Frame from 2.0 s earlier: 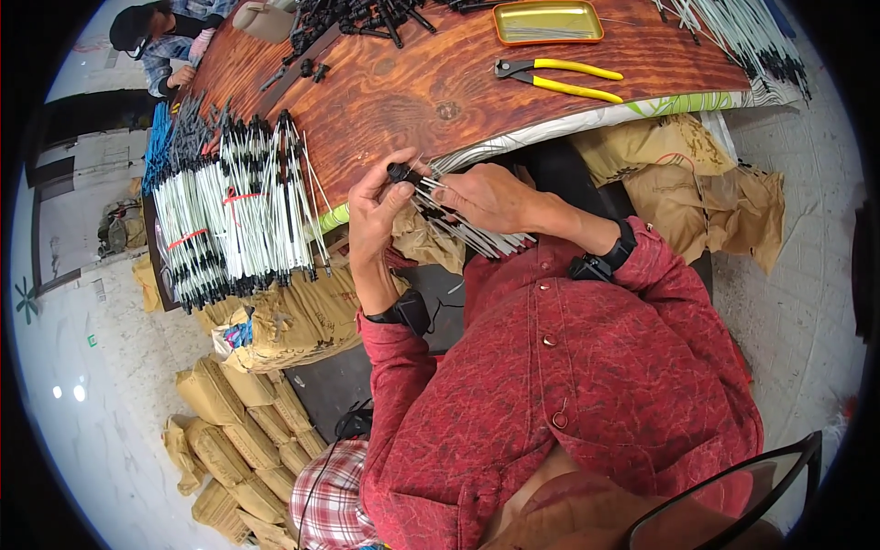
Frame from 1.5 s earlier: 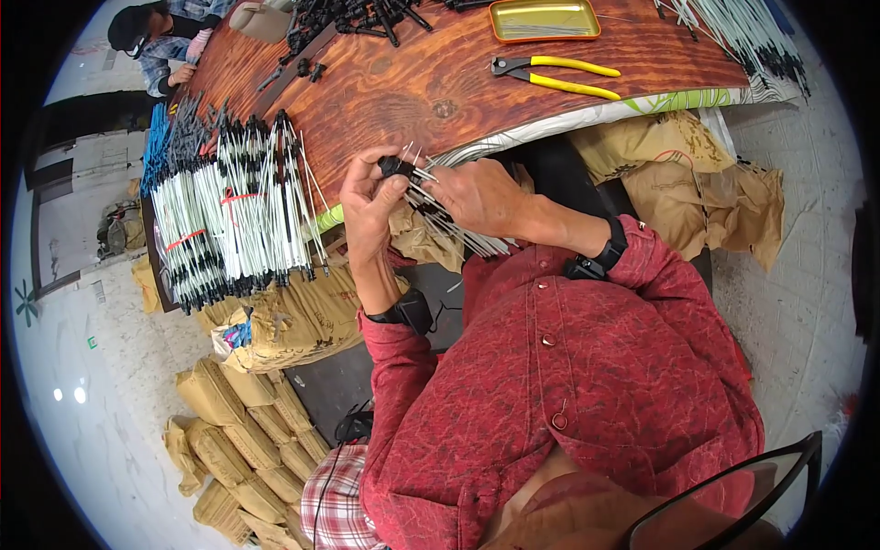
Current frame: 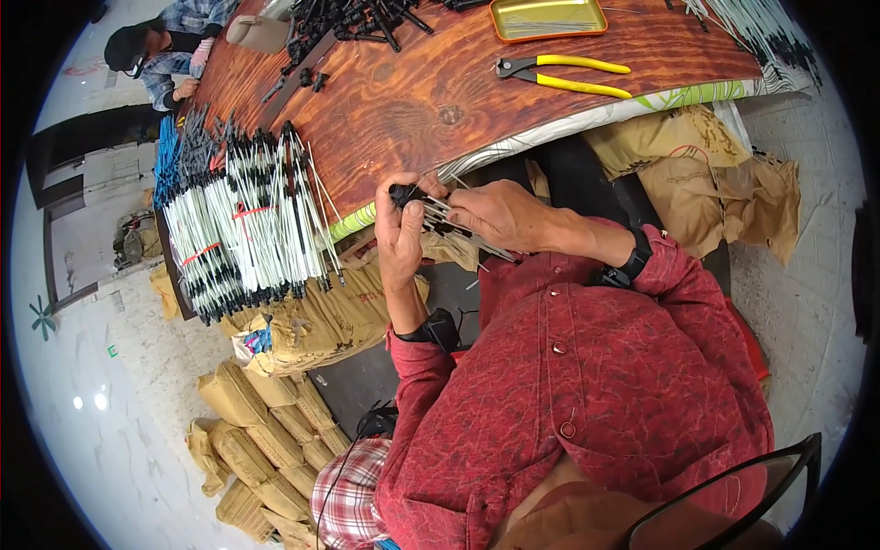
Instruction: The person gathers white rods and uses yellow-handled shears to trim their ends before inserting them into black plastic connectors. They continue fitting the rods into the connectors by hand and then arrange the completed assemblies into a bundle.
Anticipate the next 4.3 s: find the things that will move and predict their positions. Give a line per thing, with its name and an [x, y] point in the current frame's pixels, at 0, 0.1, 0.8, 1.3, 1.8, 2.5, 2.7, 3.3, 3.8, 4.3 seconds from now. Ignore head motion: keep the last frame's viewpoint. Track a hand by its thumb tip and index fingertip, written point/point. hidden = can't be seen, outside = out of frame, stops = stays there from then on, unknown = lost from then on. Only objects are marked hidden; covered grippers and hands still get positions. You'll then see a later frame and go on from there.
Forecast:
white rod bundle with black connector: [443, 220] [444, 219] [447, 218] [446, 227] [445, 232] [436, 245] [438, 245] [440, 236] [421, 259] [384, 301]
yellow-handled shears: [557, 73] [557, 73] [557, 73] [557, 73] [557, 73] [557, 73] [557, 73] [557, 73] [557, 73] [548, 91]
left hand: [418, 201]/[411, 176] [422, 201]/[415, 176] [432, 201]/[425, 175] [442, 198]/[427, 178] [443, 208]/[419, 176] [428, 219]/[414, 190] [420, 219]/[404, 182] [433, 205]/[426, 175] [417, 224]/[412, 199] [381, 276]/[380, 256]
right hand: [453, 223]/[461, 212] [454, 216]/[462, 209] [469, 221]/[469, 213] [464, 226]/[470, 222] [462, 232]/[467, 225] [446, 237]/[455, 234] [458, 221]/[467, 215] [438, 192]/[431, 183] [442, 197]/[437, 187] [472, 175]/[481, 152]

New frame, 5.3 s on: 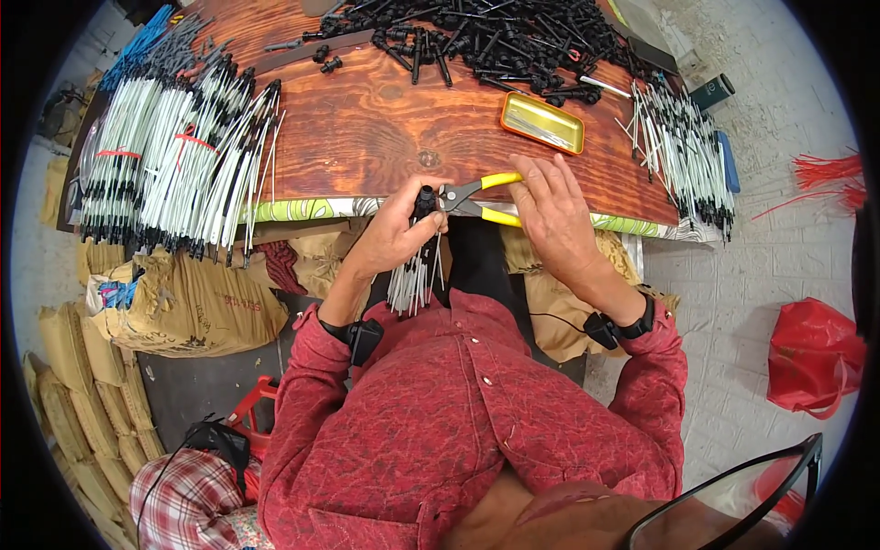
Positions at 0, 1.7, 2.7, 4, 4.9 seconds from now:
white rod bundle with black connector: [418, 252] [443, 220] [453, 230] [453, 231] [447, 224]
yellow-handled shears: [495, 198] [505, 220] [470, 195] [498, 221] [492, 221]
left hand: [442, 217]/[447, 191] [460, 198]/[475, 173] [475, 205]/[483, 156] [472, 203]/[479, 156] [465, 192]/[470, 171]
right hand: [527, 208]/[518, 183] [535, 218]/[531, 211] [492, 198]/[493, 181] [542, 221]/[522, 201] [535, 222]/[505, 196]

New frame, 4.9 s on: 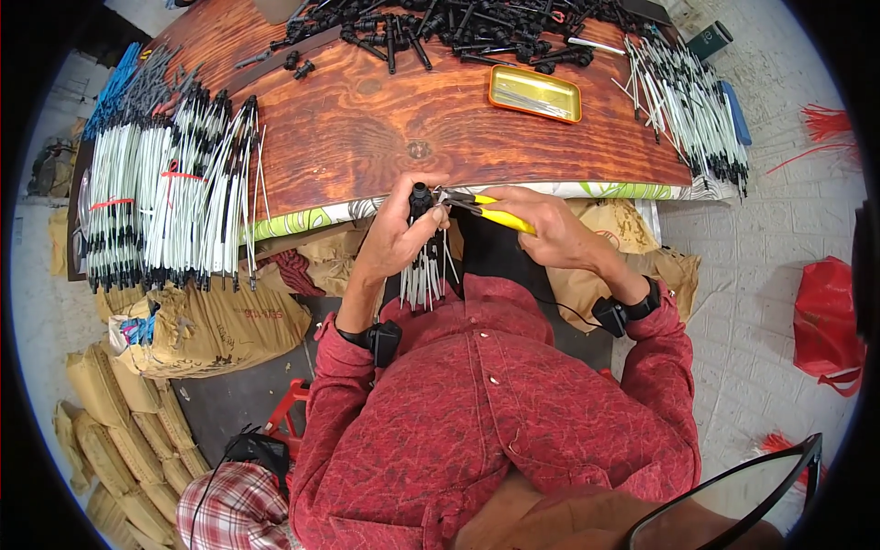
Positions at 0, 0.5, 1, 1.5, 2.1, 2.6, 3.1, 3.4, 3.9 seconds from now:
white rod bundle with black connector: [424, 247] [420, 256] [418, 255] [424, 254] [448, 259] [461, 242] stops
yellow-handled shears: [491, 209] [487, 213] [487, 213] [493, 215] [523, 238] [523, 218] [526, 229] [523, 217] [531, 219]
left hand: [438, 209]/[442, 183] [437, 217]/[442, 188] [437, 221]/[442, 192] [440, 223]/[447, 194] [470, 238]/[478, 200] [475, 218]/[480, 190] [481, 221]/[482, 193] stops
right hand: [523, 228]/[485, 206] [525, 229]/[487, 208] [523, 230]/[485, 214] [503, 236]/[505, 217] [535, 230]/[550, 262] [547, 246]/[540, 229] [555, 246]/[547, 265] [562, 237]/[548, 237] [557, 247]/[547, 200]

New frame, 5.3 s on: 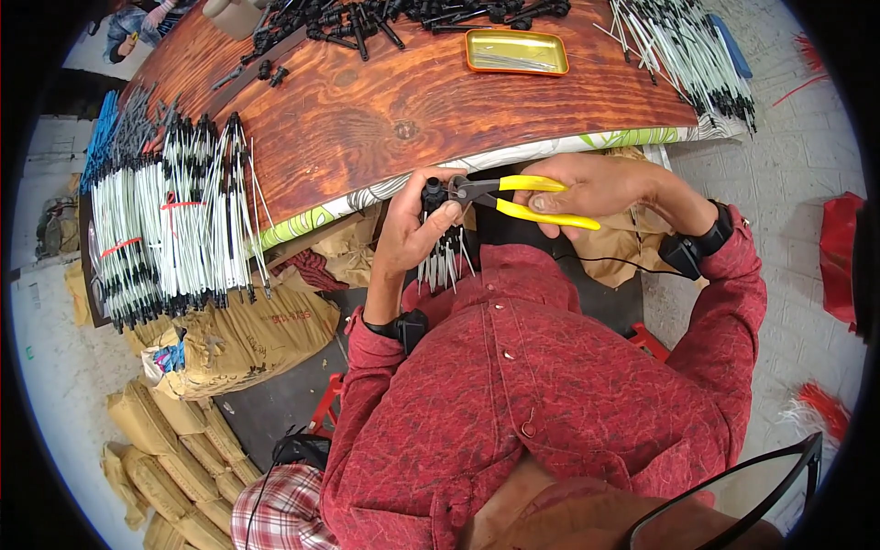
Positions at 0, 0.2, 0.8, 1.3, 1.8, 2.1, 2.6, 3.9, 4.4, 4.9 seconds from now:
white rod bundle with black connector: [441, 235] [444, 231] [463, 227] [453, 221] [465, 221] [462, 220] [453, 222] [421, 243] [412, 248] [416, 249]
yellow-handled shears: [514, 198] [516, 198] [489, 149] [465, 152] [483, 144] [485, 151] [471, 146] [432, 158] [471, 184] [470, 190]
left hand: [458, 204]/[456, 175] [461, 201]/[461, 173] [471, 199]/[448, 136] [456, 186]/[435, 149] [468, 183]/[452, 143] [465, 184]/[448, 143] [461, 188]/[447, 153] [428, 212]/[415, 187] [422, 225]/[408, 196] [425, 222]/[416, 187]
right hand: [530, 207]/[524, 214] [527, 208]/[528, 218] [494, 185]/[486, 159] [472, 183]/[472, 149] [481, 175]/[487, 142] [481, 178]/[486, 148] [471, 170]/[474, 139] [430, 202]/[431, 170] [483, 216]/[476, 199] [512, 196]/[484, 177]

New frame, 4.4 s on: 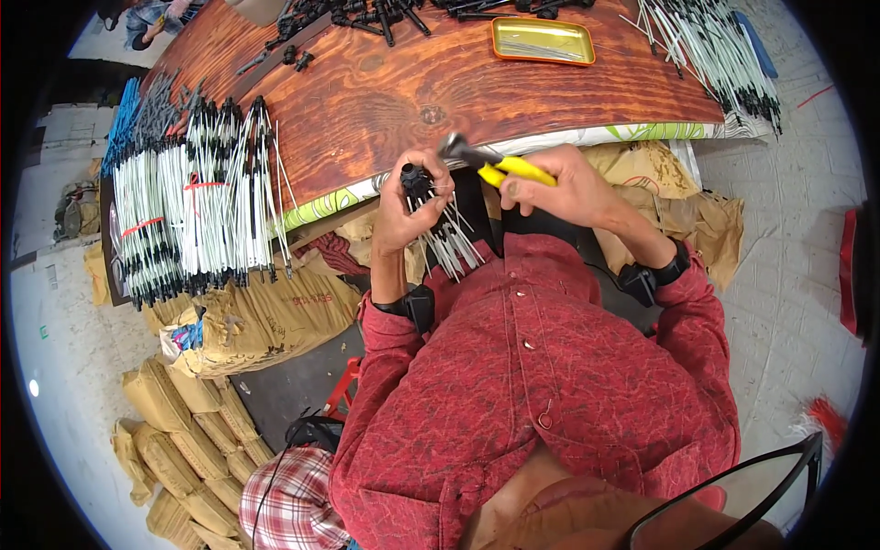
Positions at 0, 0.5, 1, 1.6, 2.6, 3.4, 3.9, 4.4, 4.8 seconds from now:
white rod bundle with black connector: [437, 225] [440, 228] [440, 225] [433, 221] [454, 209] [469, 207] [469, 213] [466, 217] [468, 224]
yellow-handled shears: [498, 165] [496, 171] [493, 168] [481, 191] [493, 178] [515, 192] [517, 208] [513, 215] [519, 197]
left hand: [448, 204]/[435, 175] [450, 202]/[443, 166] [452, 194]/[444, 161] [431, 204]/[427, 172] [442, 202]/[440, 168] [463, 203]/[459, 172] [464, 213]/[464, 173] [452, 215]/[458, 178] [459, 217]/[458, 182]
right hand: [508, 196]/[502, 180] [538, 179]/[510, 158] [531, 175]/[518, 156] [493, 219]/[505, 193] [509, 205]/[522, 179] [538, 216]/[528, 202] [533, 178]/[530, 251] [533, 190]/[518, 257] [547, 224]/[534, 193]

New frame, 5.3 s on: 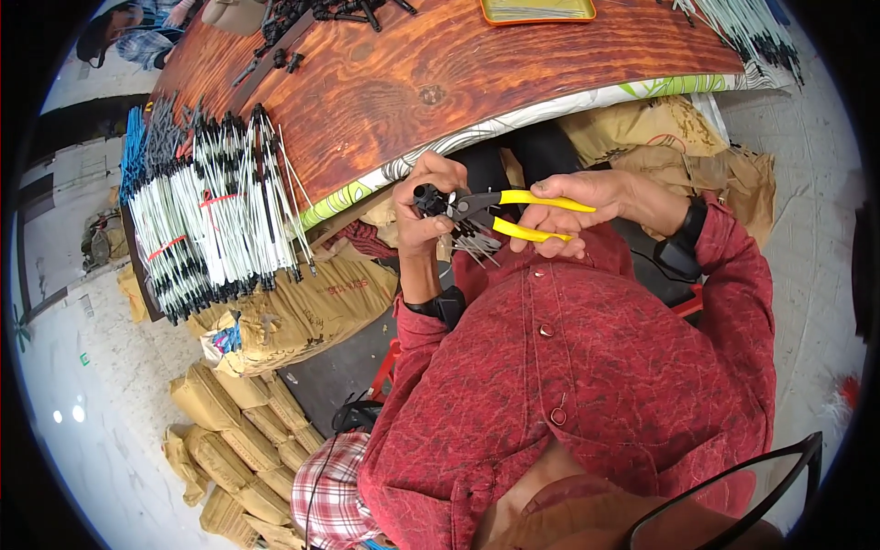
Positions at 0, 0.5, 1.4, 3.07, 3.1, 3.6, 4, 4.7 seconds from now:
white rod bundle with black connector: [457, 227] [435, 224] [446, 232] [483, 222] [485, 221] [482, 202] [416, 310] [465, 167]
yellow-handled shears: [510, 213] [478, 213] [500, 181] [527, 185] [530, 185] [515, 177] [470, 241] [476, 12]
left hand: [447, 228]/[450, 185] [415, 224]/[424, 183] [437, 210]/[439, 169] [491, 210]/[476, 176] [494, 209]/[478, 176] [486, 185]/[456, 146] [403, 250]/[366, 184] [456, 130]/[425, 79]
right hand: [525, 188]/[518, 256] [504, 190]/[495, 255] [535, 199]/[541, 198] [564, 205]/[574, 211] [566, 203]/[579, 210] [561, 212]/[569, 215] [524, 286]/[516, 265] [508, 50]/outside

